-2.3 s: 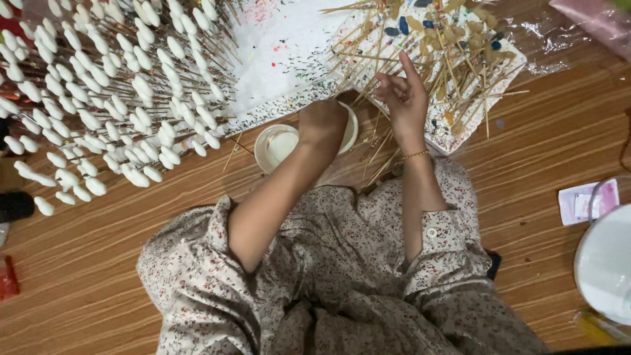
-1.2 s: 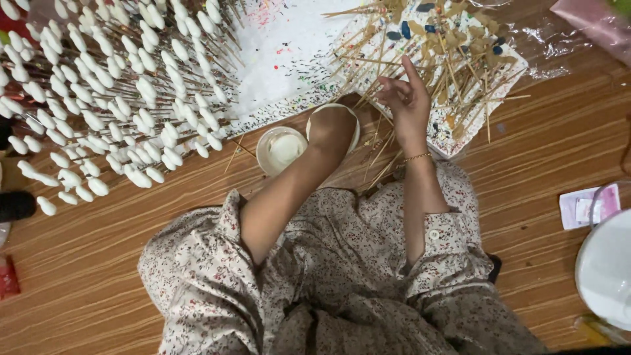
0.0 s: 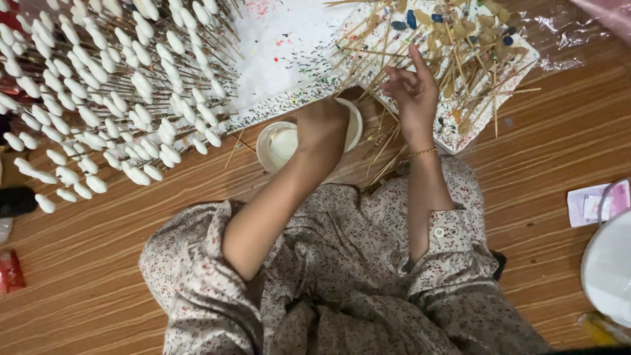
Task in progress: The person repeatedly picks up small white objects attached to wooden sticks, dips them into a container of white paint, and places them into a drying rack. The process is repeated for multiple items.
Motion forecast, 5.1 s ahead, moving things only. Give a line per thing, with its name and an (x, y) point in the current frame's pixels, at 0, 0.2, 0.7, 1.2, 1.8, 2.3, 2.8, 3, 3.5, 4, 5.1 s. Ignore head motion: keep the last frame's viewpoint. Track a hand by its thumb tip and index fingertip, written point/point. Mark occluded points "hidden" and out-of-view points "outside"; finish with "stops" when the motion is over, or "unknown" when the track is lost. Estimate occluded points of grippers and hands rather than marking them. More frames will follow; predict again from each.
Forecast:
wooden stick with oval tip: hidden (324, 128) (319, 136) (320, 135) (324, 141) (322, 142) (326, 141) (320, 134) (326, 141) (329, 141) (316, 137)
left hand: (334, 132)/(326, 116) (336, 149)/(306, 142) (293, 164)/(291, 153) (296, 165)/(295, 156) (302, 164)/(300, 158) (302, 164)/(300, 158) (307, 164)/(303, 156) (290, 167)/(289, 161) (310, 163)/(304, 157) (309, 163)/(304, 157) (289, 163)/(289, 156)

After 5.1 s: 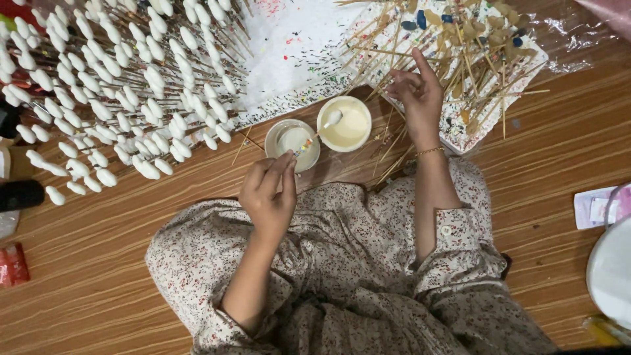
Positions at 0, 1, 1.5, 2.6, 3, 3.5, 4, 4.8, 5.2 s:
wooden stick with oval tip: (315, 135) (302, 163) hidden hidden (295, 144) (285, 159) (280, 156) (279, 160) (286, 159)
left hand: (288, 161)/(287, 154) (276, 153)/(266, 159) (318, 113)/(317, 119) (309, 120)/(307, 126) (284, 150)/(273, 160) (281, 183)/(274, 173) (277, 178)/(271, 169) (271, 183)/(276, 179) (278, 190)/(276, 188)
right hand: (399, 79)/(418, 48) (397, 74)/(416, 44) (401, 73)/(418, 41) (403, 64)/(419, 33) (412, 72)/(428, 41) (387, 112)/(397, 92) (317, 159)/(316, 148) (284, 163)/(288, 156) (284, 160)/(287, 155)

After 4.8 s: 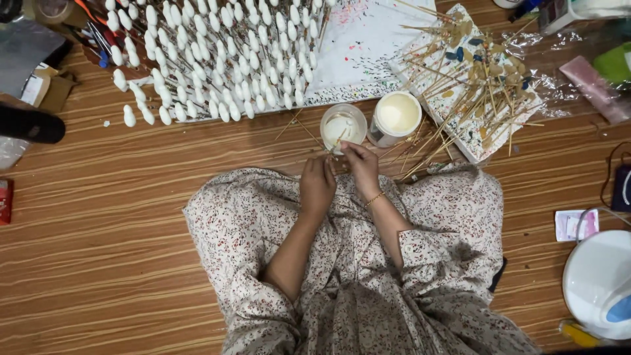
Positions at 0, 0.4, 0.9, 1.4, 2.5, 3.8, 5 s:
wooden stick with oval tip: (336, 143) (343, 143) (346, 104) (338, 55) (324, 53) hidden hidden
left hand: (325, 161)/(328, 160) (331, 167)/(329, 166) (302, 144)/(301, 143) (315, 131)/(311, 118) (316, 127)/(310, 114) (324, 127)/(319, 112) (453, 107)/(449, 108)
right hand: (342, 146)/(343, 143) (339, 145)/(340, 142) (346, 107)/(350, 96) (332, 55)/(330, 52) (324, 54)/(320, 55) (363, 88)/(372, 68) (513, 105)/(540, 90)

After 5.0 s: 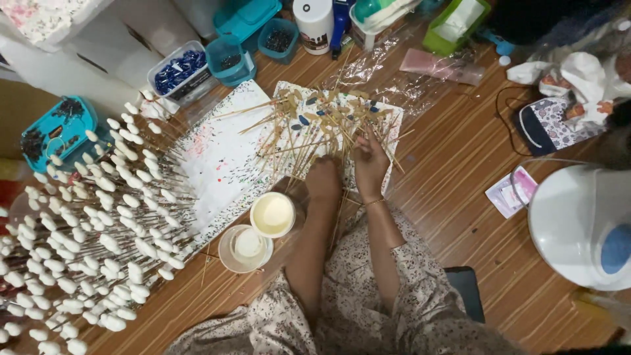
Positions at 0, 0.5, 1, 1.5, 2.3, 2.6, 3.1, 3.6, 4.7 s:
wooden stick with oval tip: hidden hidden (287, 215) (271, 224) hidden hidden (261, 239) (261, 241) (269, 240)
left hand: (326, 167)/(325, 169) (294, 226)/(297, 221) (282, 234)/(280, 231) (259, 253)/(264, 244) (278, 215)/(285, 219) (274, 222)/(281, 222) (251, 273)/(250, 267) (252, 277)/(252, 274) (262, 272)/(262, 269)
right hand: (356, 148)/(366, 125) (346, 143)/(360, 120) (298, 183)/(306, 153) (301, 181)/(316, 149) (311, 177)/(321, 151) (311, 177)/(320, 152) (312, 179)/(319, 155) stops

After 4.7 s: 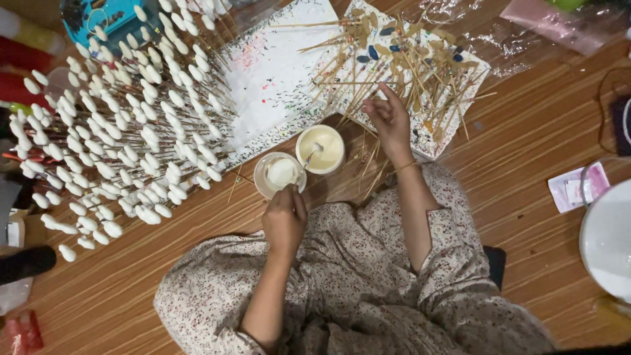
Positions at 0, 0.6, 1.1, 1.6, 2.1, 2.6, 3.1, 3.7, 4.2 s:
left hand: (294, 192)/(294, 189) (307, 168)/(310, 171) (322, 143)/(326, 147) (288, 182)/(284, 178) (295, 190)/(293, 183) (294, 194)/(296, 189) (285, 200)/(287, 192) (290, 195)/(289, 190) (300, 195)/(298, 188)

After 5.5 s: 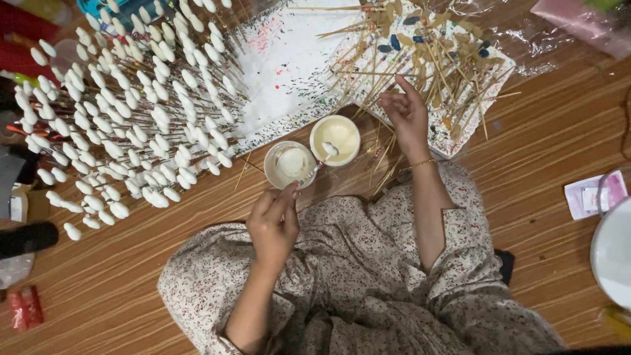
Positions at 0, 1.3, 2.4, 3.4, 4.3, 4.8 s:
wooden stick with oval tip: (317, 167) (287, 166) hidden (282, 177) (276, 180) (285, 174)
left hand: (290, 193)/(294, 188) (261, 164)/(267, 162) (292, 160)/(285, 174) (284, 203)/(273, 194) (276, 208)/(272, 200) (281, 207)/(281, 208)
right hand: (386, 101)/(401, 74) (387, 101)/(401, 76) (387, 98)/(400, 76) (374, 125)/(380, 105) (305, 184)/(304, 174) (281, 185)/(284, 178)

